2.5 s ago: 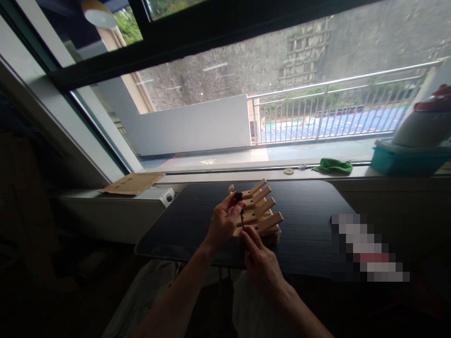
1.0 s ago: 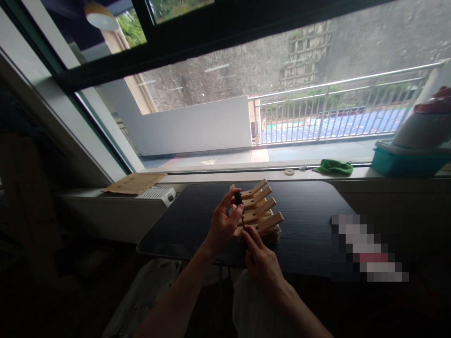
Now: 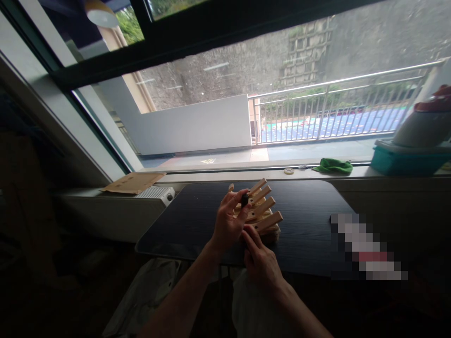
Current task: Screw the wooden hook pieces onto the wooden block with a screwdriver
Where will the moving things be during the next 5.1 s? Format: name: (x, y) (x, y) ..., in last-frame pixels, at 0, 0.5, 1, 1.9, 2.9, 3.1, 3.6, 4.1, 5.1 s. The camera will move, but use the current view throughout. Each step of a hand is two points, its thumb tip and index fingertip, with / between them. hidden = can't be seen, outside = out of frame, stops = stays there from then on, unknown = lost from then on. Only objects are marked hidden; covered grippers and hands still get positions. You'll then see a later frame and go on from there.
small black-handled screwdriver: (245, 208) (242, 207) (243, 208) (241, 207) (240, 208) (236, 206) (231, 185) (232, 180) (229, 182)
left hand: (249, 206)/(250, 192) (244, 203)/(243, 188) (247, 205)/(249, 191) (244, 201)/(242, 186) (242, 201)/(240, 189) (237, 200)/(236, 190) (234, 179)/(234, 171) (234, 173)/(234, 168) (233, 177)/(234, 169)
right hand: (252, 252)/(241, 228) (261, 251)/(245, 231) (261, 252)/(245, 232) (261, 254)/(245, 231) (261, 253)/(245, 231) (261, 251)/(245, 231) (246, 214)/(235, 204) (247, 200)/(242, 194) (247, 204)/(241, 195)

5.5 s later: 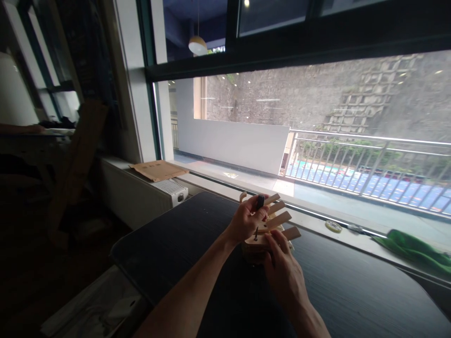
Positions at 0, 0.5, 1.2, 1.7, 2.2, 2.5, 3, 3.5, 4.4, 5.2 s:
left hand: (270, 208)/(271, 198) (270, 210)/(268, 191) (269, 208)/(270, 193) (271, 211)/(272, 196) (271, 212)/(271, 195) (268, 211)/(271, 193) (270, 210)/(269, 191) (270, 210)/(272, 194) (270, 210)/(269, 208) (271, 210)/(274, 203)

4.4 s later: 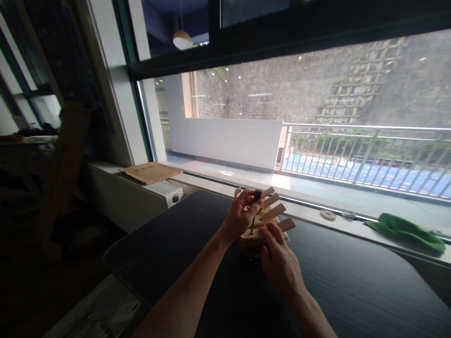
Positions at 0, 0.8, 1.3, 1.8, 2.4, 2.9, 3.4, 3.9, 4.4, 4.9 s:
left hand: (263, 203)/(262, 201) (264, 203)/(267, 196) (261, 202)/(263, 193) (262, 202)/(264, 188) (264, 206)/(262, 187) (259, 203)/(261, 195) (262, 204)/(264, 189) (263, 205)/(264, 189) (262, 203)/(263, 186) (263, 204)/(263, 191)

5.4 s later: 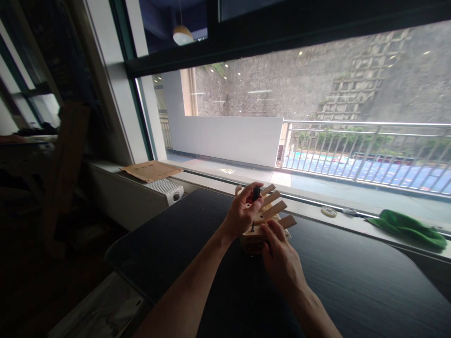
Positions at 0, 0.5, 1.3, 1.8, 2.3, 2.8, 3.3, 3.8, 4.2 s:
left hand: (263, 201)/(265, 187) (262, 200)/(264, 186) (261, 200)/(258, 179) (260, 199)/(261, 187) (264, 201)/(264, 188) (265, 201)/(265, 184) stops

